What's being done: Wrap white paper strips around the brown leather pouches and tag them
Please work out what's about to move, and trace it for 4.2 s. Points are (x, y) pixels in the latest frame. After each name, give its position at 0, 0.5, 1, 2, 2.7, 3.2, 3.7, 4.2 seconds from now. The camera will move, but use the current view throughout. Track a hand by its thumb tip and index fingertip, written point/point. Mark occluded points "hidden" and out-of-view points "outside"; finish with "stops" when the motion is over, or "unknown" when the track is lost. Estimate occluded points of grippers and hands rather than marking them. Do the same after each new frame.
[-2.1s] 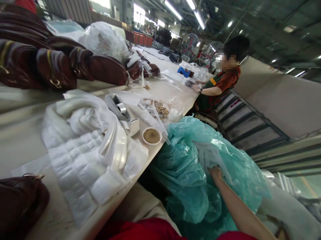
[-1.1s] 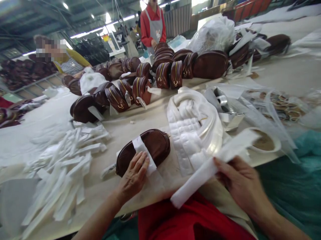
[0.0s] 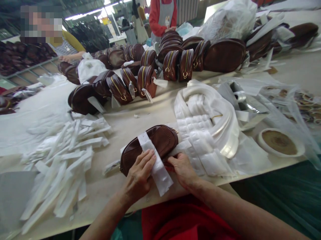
white paper wrapping strip: (155, 163) (149, 156) (148, 152) (148, 152) (149, 153) (149, 153) (152, 156) (153, 157)
left hand: (150, 169)/(159, 156) (150, 168)/(157, 158) (149, 174)/(155, 160) (156, 168)/(156, 161) (156, 169)/(156, 161) (156, 171)/(156, 161) (159, 168)/(157, 161) (157, 167)/(158, 161)
right hand: (164, 158)/(165, 160) (167, 171)/(156, 170) (165, 171)/(159, 173) (172, 170)/(160, 172) (182, 174)/(170, 173) (172, 179)/(168, 181) (176, 182)/(169, 183) (168, 199)/(165, 204)

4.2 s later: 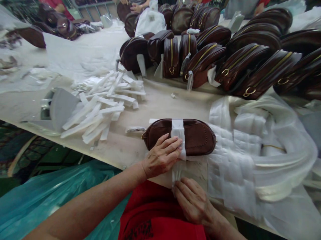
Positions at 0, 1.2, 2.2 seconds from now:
white paper wrapping strip: (179, 145) (178, 141) (177, 133)
left hand: (178, 156)/(182, 152) (176, 156)/(182, 152) (171, 160)/(172, 161)
right hand: (178, 192)/(171, 192) (184, 178)/(175, 175) (177, 139)/(177, 146)

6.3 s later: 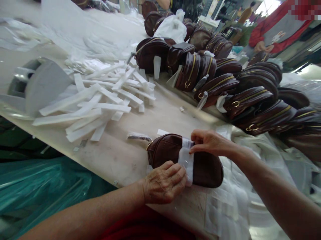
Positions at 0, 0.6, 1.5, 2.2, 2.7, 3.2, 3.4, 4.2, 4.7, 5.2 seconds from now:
white paper wrapping strip: (186, 161) (187, 156) (192, 164) (191, 164) (195, 165) (192, 163) (193, 163) (189, 162) (187, 162) (186, 161)
left hand: (181, 184)/(187, 178) (182, 183)/(187, 179) (186, 188)/(192, 178) (187, 187)/(190, 177) (187, 184)/(191, 184) (186, 183)/(188, 181) (187, 184)/(189, 182) (184, 185)/(190, 182) (181, 185)/(185, 183) (181, 184)/(185, 182)
right hand: (190, 149)/(195, 145) (197, 179)/(182, 171) (198, 185)/(186, 174) (248, 213)/(239, 204) outside outside outside unknown

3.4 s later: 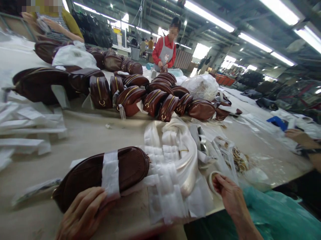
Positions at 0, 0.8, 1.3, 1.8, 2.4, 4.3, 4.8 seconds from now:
brown leather pouch: (102, 178) (110, 174) (104, 176) (110, 175) (111, 175) (111, 169) (111, 169)
left hand: (109, 199)/(109, 196) (108, 201)/(108, 195) (102, 205)/(105, 200) (100, 205)/(105, 199) (103, 203)/(105, 198) unknown

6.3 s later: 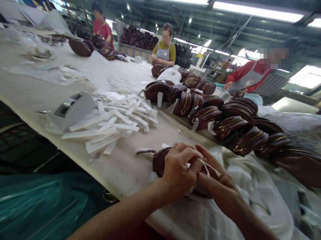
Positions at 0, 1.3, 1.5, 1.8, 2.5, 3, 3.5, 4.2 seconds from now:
brown hang tag with white string: (224, 180) (161, 146) (160, 146) (158, 147) (157, 149) hidden hidden hidden
left hand: (196, 159)/(201, 162) (150, 157)/(152, 150) (150, 158)/(154, 151) (150, 157)/(155, 151) (150, 158)/(155, 155) (149, 159)/(153, 155) (148, 155)/(152, 154) (140, 149)/(140, 147)
right hand: (200, 173)/(198, 147) (164, 145)/(165, 151) (163, 146)/(163, 152) (162, 146)/(162, 152) (163, 145)/(163, 152) (159, 148)/(160, 154) (155, 150)/(157, 154) (151, 151)/(151, 155)

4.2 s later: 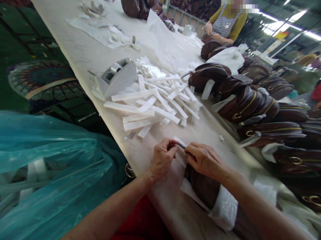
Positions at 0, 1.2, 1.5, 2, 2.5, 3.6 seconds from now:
brown hang tag with white string: hidden (201, 153) (200, 152) (202, 151) (190, 149) (186, 147)
left hand: (178, 147)/(178, 144) (182, 143)/(181, 145) (179, 142)/(182, 143) (188, 149)/(188, 145) (188, 149)/(190, 140) (190, 148)/(186, 145)
right hand: (189, 154)/(187, 157) (195, 154)/(194, 154) (199, 151)/(197, 154) (197, 151)/(198, 152) (191, 149)/(187, 153) (187, 150)/(186, 138)

